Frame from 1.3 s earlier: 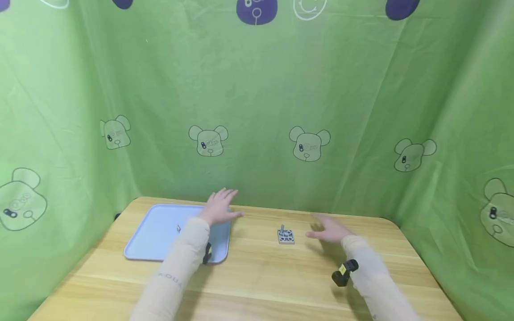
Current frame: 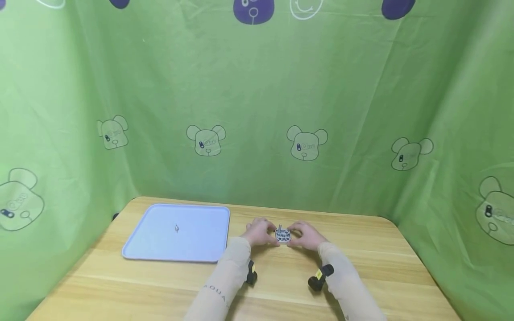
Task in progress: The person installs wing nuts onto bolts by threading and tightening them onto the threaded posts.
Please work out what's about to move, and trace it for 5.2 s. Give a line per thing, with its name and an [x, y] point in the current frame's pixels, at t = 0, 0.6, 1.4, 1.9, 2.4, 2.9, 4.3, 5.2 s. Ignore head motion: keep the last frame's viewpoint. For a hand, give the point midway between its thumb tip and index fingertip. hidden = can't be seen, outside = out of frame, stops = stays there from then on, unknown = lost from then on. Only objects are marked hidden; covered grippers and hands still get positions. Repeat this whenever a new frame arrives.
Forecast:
square metal plate with bolt: [283, 235] [279, 245] [275, 257] [274, 260] [273, 261] [274, 261] [273, 260] hidden
left hand: [290, 235] [286, 244] [281, 256] [279, 259] [254, 226] [205, 206] [192, 224] [192, 226]
right hand: [299, 235] [295, 245] [292, 257] stops

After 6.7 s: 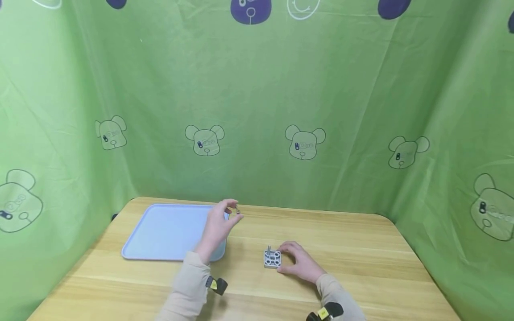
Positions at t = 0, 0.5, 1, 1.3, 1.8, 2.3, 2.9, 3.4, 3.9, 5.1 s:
small metal wing nut: [238, 210] [261, 228] [269, 240] [269, 243] stops
left hand: [253, 208] [277, 225] [285, 238] [284, 241] [285, 243] unknown

